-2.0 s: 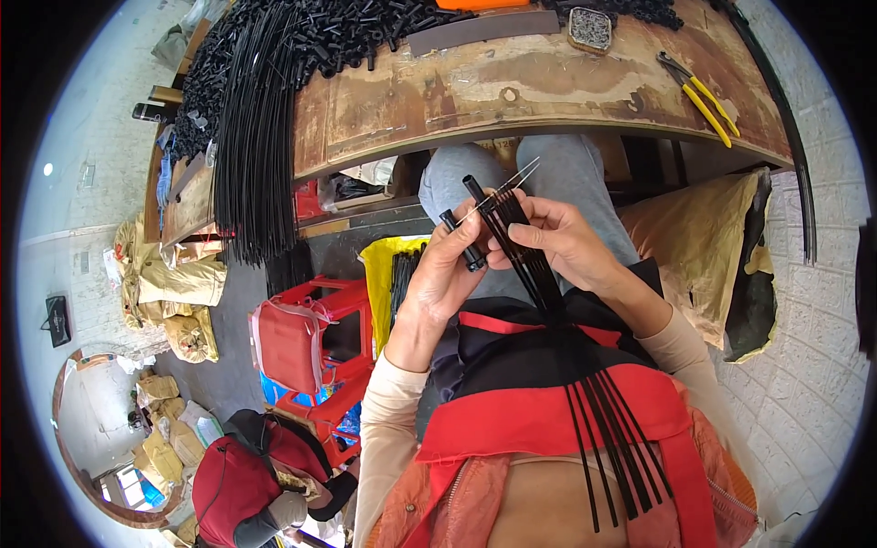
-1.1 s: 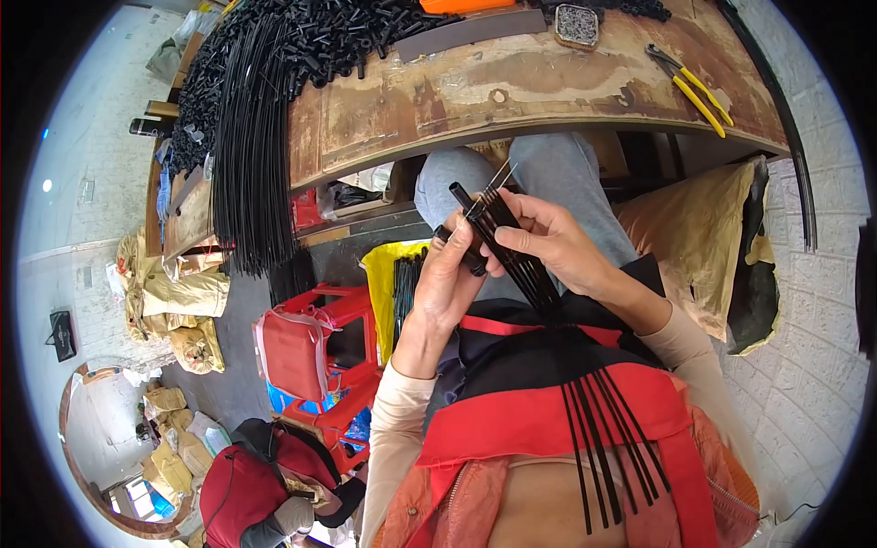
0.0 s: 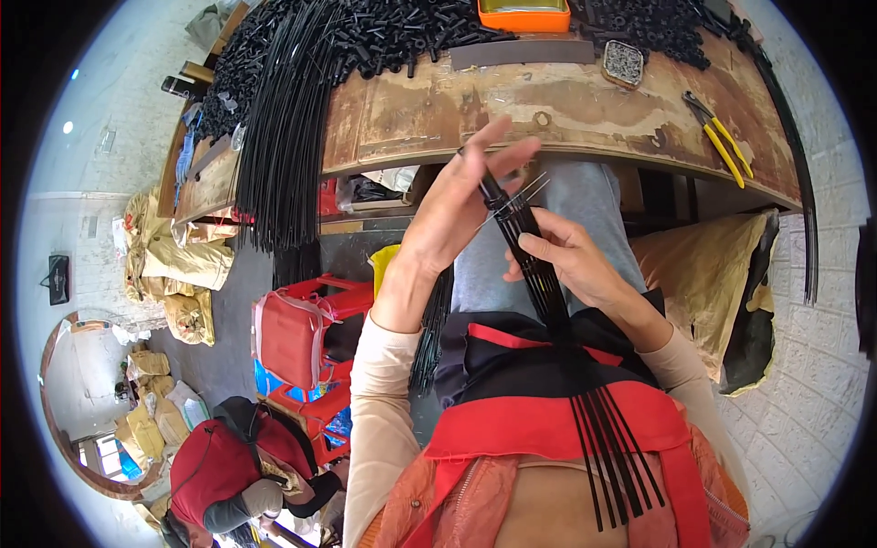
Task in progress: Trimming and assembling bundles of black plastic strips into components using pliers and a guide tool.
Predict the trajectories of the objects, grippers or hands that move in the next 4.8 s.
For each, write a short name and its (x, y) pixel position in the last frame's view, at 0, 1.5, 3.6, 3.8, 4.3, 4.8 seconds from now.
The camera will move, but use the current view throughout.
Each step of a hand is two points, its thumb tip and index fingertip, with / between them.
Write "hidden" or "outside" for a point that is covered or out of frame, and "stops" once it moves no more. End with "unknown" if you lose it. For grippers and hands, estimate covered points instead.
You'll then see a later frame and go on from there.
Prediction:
bundle of thin black ribs threaded on wire: (544, 288) (544, 285) (547, 285) (540, 271) (495, 226) (492, 214)
black plastic runner tube: (489, 185) (488, 165) (496, 172) (485, 163) (457, 159) (459, 153)
left hand: (485, 152)/(508, 138) (484, 173)/(488, 154) (502, 213)/(499, 171) (497, 216)/(489, 183) (472, 207)/(465, 168) (478, 199)/(469, 158)
right hand: (522, 240)/(506, 236) (527, 231)/(511, 227) (531, 232)/(511, 229) (524, 226)/(504, 217) (509, 219)/(507, 205) (506, 208)/(500, 205)

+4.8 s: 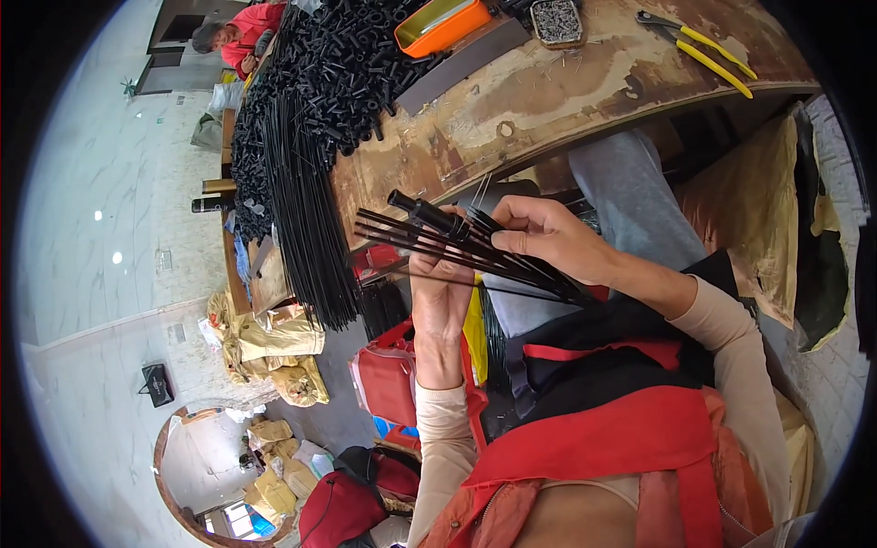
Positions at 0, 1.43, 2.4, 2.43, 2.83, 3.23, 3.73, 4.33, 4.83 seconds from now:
bundle of thin black ribs threaded on wire: (482, 255) (476, 256) (475, 259) (475, 260) (481, 266) (477, 272) (489, 242) (486, 261) (502, 262)
black plastic runner tube: (428, 212) (429, 216) (429, 217) (429, 218) (434, 224) (434, 224) (447, 174) (428, 185) (433, 190)
left hand: (458, 251)/(444, 207) (461, 259)/(447, 208) (459, 260)/(450, 212) (459, 259)/(451, 211) (461, 262)/(460, 216) (446, 256)/(450, 217) (455, 218)/(470, 188) (475, 221)/(460, 209) (485, 212)/(477, 204)
right hand: (495, 244)/(490, 241) (494, 245)/(494, 243) (491, 252)/(496, 248) (492, 253)/(497, 248) (497, 251)/(496, 248) (499, 257)/(494, 254) (504, 230)/(503, 229) (490, 231)/(487, 217) (492, 235)/(493, 228)

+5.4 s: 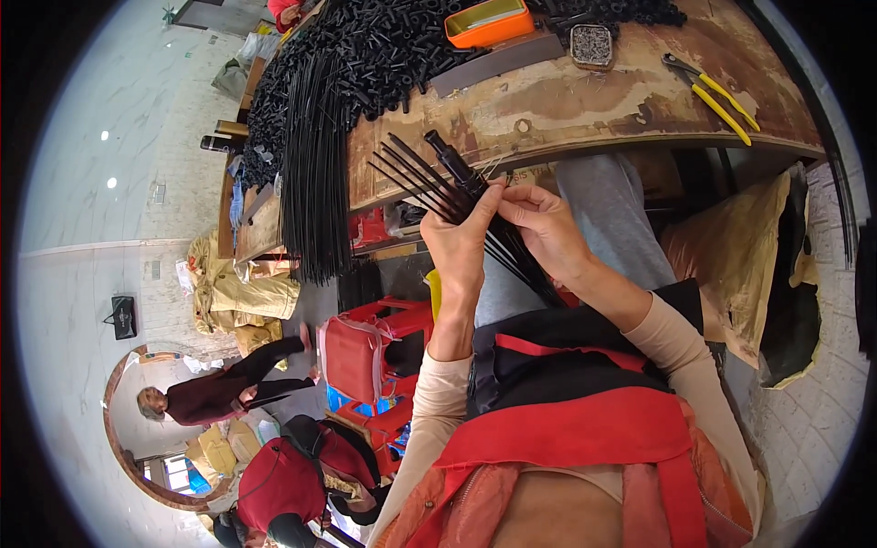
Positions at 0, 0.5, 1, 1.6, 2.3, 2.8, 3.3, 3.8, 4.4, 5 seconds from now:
bundle of thin black ribs threaded on wire: (496, 240) (504, 242) (495, 254) (510, 256) (551, 222) (501, 240) (526, 262) (531, 256) (509, 245) (503, 248)
black plastic runner tube: (454, 162) (460, 165) (451, 185) (480, 203) (547, 194) (492, 197) (544, 234) (544, 220) (510, 197) (505, 204)
yellow-handled pliers: (711, 93) (711, 93) (711, 93) (711, 93) (667, 199) (584, 239) (614, 297) (619, 289) (594, 217) (592, 246)
left hand: (498, 190)/(492, 182) (501, 195)/(504, 186) (494, 216)/(505, 211) (521, 235)/(532, 237) (583, 223)/(586, 220) (530, 237)/(546, 214) (565, 281)/(580, 239) (572, 268)/(587, 225) (543, 242)/(557, 198) (530, 245)/(554, 227)
right hand: (507, 202)/(502, 192) (513, 208)/(506, 198) (501, 224)/(481, 215) (612, 219)/(606, 203) (657, 198)/(653, 210) (585, 255)/(565, 222) (604, 338)/(607, 295) (631, 325)/(626, 299) (629, 247)/(629, 202) (606, 267)/(610, 243)

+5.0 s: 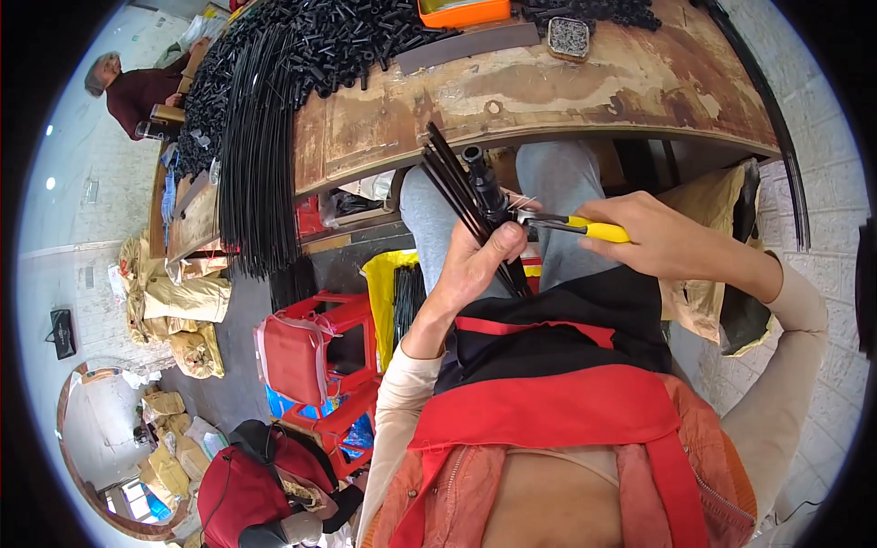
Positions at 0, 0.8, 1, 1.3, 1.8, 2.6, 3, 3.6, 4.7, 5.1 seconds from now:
bundle of thin black ribs threaded on wire: (482, 229) (477, 225) (477, 221) (498, 220) (474, 222) (469, 217) (470, 220) (475, 223) (483, 218) (486, 219)
black plastic runner tube: (485, 182) (476, 184) (478, 184) (506, 174) (476, 176) (466, 172) (465, 175) (473, 181) (493, 177) (498, 182)
yellow-handled pliers: (575, 226) (574, 232) (575, 239) (592, 216) (567, 226) (556, 186) (553, 183) (567, 184) (586, 237) (593, 242)
left hand: (516, 224)/(533, 208) (505, 231)/(511, 218) (505, 227)/(511, 219) (536, 218)/(534, 228) (508, 216)/(517, 211) (497, 204)/(494, 195) (502, 208)/(500, 222) (510, 215)/(507, 223) (523, 213)/(534, 175) (531, 227)/(547, 193)
right hand: (587, 247)/(585, 225) (573, 248)/(602, 276) (568, 254)/(588, 270) (598, 242)/(627, 246) (572, 242)/(561, 224) (594, 201)/(541, 160) (599, 195)/(537, 155) (606, 187)/(554, 156) (599, 287)/(592, 241) (616, 295)/(593, 282)

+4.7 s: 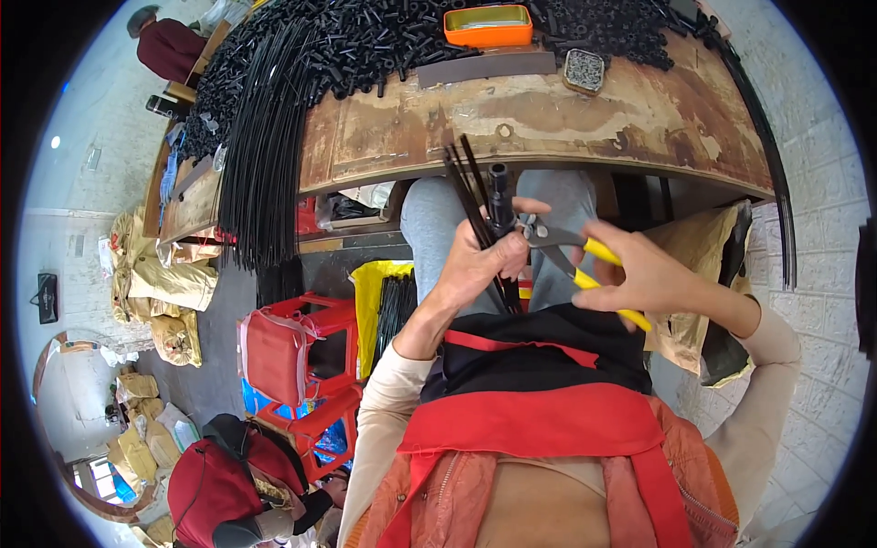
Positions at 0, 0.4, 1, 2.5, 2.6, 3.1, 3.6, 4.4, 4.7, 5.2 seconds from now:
bundle of thin black ribs threaded on wire: (486, 236) (490, 237) (482, 229) (481, 192) (487, 178) (497, 198) (485, 216) (515, 220) (515, 218) (496, 222)
black plastic runner tube: (500, 197) (505, 202) (492, 193) (473, 152) (484, 146) (501, 166) (487, 176) (526, 178) (522, 175) (499, 170)
yellow-handled pliers: (582, 263) (590, 268) (576, 249) (580, 85) (577, 69) (586, 50) (598, 92) (599, 184) (590, 180) (569, 230)
left hand: (526, 235)/(539, 199) (533, 248)/(549, 217) (517, 236)/(536, 217) (494, 172)/(503, 156) (507, 164)/(517, 157) (525, 192)/(532, 176) (515, 206)/(524, 183) (511, 198)/(558, 184) (510, 196)/(550, 175) (475, 190)/(531, 193)
right hand: (591, 311)/(587, 267) (608, 320)/(586, 306) (596, 283)/(581, 246) (601, 97)/(595, 81) (601, 78)/(593, 65) (590, 61)/(590, 55) (566, 125)/(564, 121) (555, 214)/(554, 206) (549, 210)/(550, 200) (576, 248)/(566, 246)

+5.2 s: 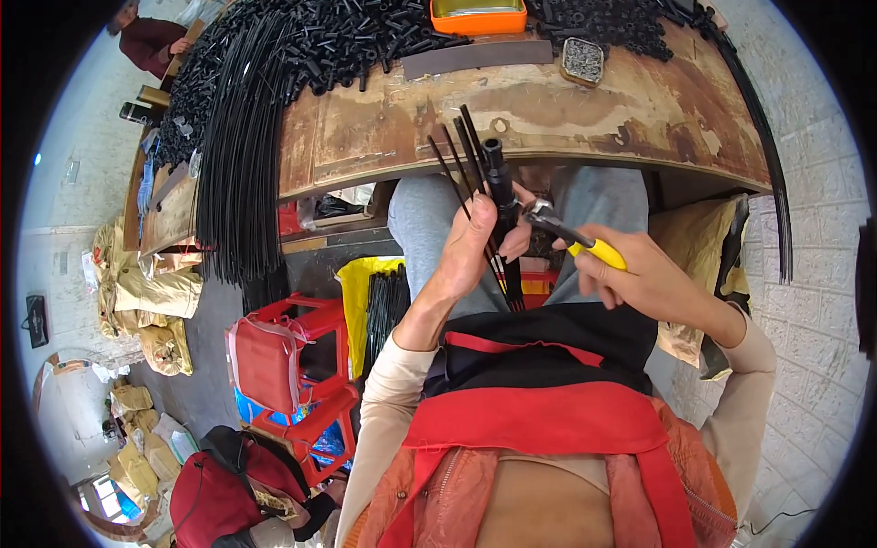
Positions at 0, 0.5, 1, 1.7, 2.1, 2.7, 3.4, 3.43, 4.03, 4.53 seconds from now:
bundle of thin black ribs threaded on wire: (496, 230) (495, 238) (504, 222) (440, 217) (645, 231) (578, 260) (541, 269) (540, 273) (543, 280) (545, 268)
black plastic runner tube: (499, 174) (496, 180) (512, 169) (225, 223) (484, 208) hidden hidden hidden hidden hidden
yellow-handled pliers: (575, 238) (581, 236) (592, 215) (593, 116) stops
left hand: (474, 198)/(532, 196) (473, 206)/(523, 205) (488, 188)/(535, 203) (225, 235)/(261, 184) (465, 205)/(498, 193) (558, 263)/(563, 222) (542, 264)/(533, 240) (542, 267)/(534, 243) (543, 282)/(544, 267) (525, 274)/(528, 259)
right hand: (581, 255)/(569, 251) (579, 253)/(602, 267) (596, 238)/(610, 236) (556, 331)/(521, 273) (763, 274)/(777, 237) (571, 273)/(567, 241) (545, 279)/(560, 250) (545, 284)/(559, 254) (550, 302)/(572, 269) (548, 275)/(566, 251)

